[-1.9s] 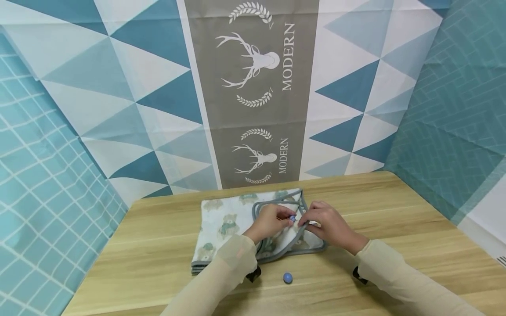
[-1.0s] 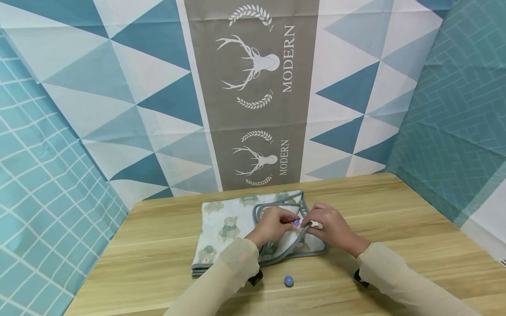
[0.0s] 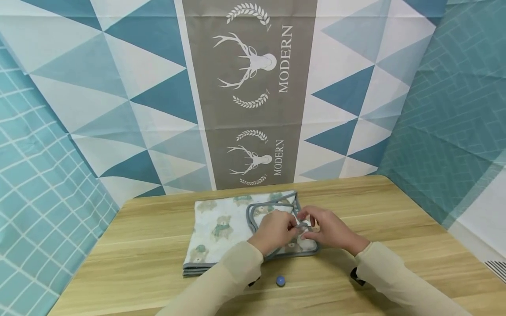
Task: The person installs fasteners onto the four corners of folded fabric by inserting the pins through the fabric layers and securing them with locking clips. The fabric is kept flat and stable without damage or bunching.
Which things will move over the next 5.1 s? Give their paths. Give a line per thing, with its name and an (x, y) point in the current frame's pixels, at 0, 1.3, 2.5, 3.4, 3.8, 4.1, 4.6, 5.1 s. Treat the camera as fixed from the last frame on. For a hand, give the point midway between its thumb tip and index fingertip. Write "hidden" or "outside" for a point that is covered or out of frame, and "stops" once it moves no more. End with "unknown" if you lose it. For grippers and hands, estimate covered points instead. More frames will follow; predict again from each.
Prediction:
round blue fastener pin: (281, 281) (281, 281) (283, 273) (273, 269) (271, 269) (272, 270) (271, 270) (275, 260)
small blue locking clip: hidden (354, 247) hidden hidden hidden hidden (311, 243) hidden
left hand: (292, 232) (258, 207) (280, 280) (274, 280) (273, 279) (272, 280) (272, 279) (276, 265)
right hand: (296, 230) (322, 221) (344, 252) (319, 248) (312, 244) (308, 250) (301, 238) (303, 239)

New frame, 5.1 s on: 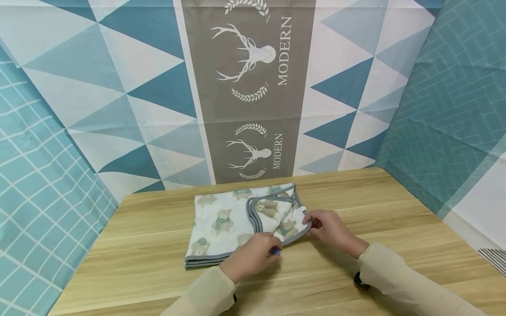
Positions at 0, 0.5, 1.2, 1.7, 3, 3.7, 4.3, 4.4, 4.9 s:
round blue fastener pin: (276, 251) (280, 250) (281, 252) (280, 232) (279, 216) (281, 210) (285, 211) stops
left hand: (277, 256) (280, 254) (281, 254) (281, 236) (279, 219) (280, 212) (284, 214) stops
right hand: (303, 231) (300, 229) (298, 224) (299, 223) (297, 220) (291, 222) stops

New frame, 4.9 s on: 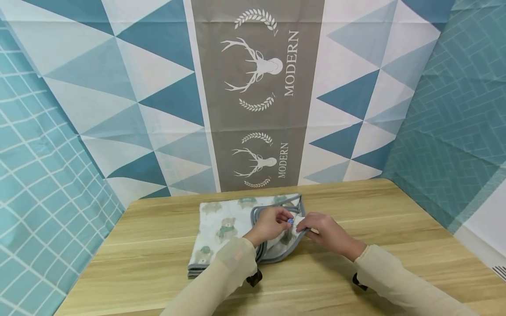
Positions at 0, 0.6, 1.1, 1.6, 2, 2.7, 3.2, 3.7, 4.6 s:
round blue fastener pin: (290, 221) (291, 221) (290, 221) (293, 224) (295, 222) (307, 239) (310, 243) stops
left hand: (288, 225) (288, 224) (289, 225) (292, 228) (294, 224) (266, 223) (254, 223) (224, 218) (212, 228)
right hand: (296, 235) (296, 235) (295, 235) (295, 233) (297, 233) (311, 250) (315, 259) (281, 216) (287, 222)

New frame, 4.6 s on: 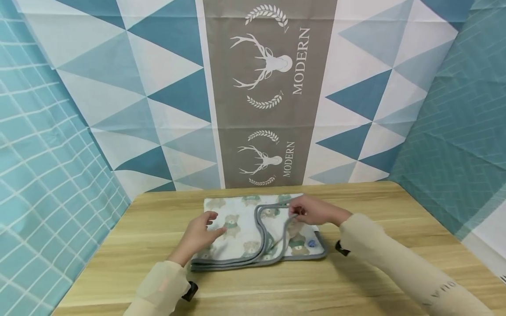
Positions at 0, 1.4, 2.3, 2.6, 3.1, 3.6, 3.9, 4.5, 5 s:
round blue fastener pin: hidden hidden (304, 231) (308, 239) (310, 242) (310, 242) (310, 242) (310, 242) hidden
left hand: (216, 224) (202, 244) stops
right hand: (291, 221) (260, 213) (309, 234) (315, 244) (286, 209) (257, 208) (257, 208) (280, 210) (311, 231)

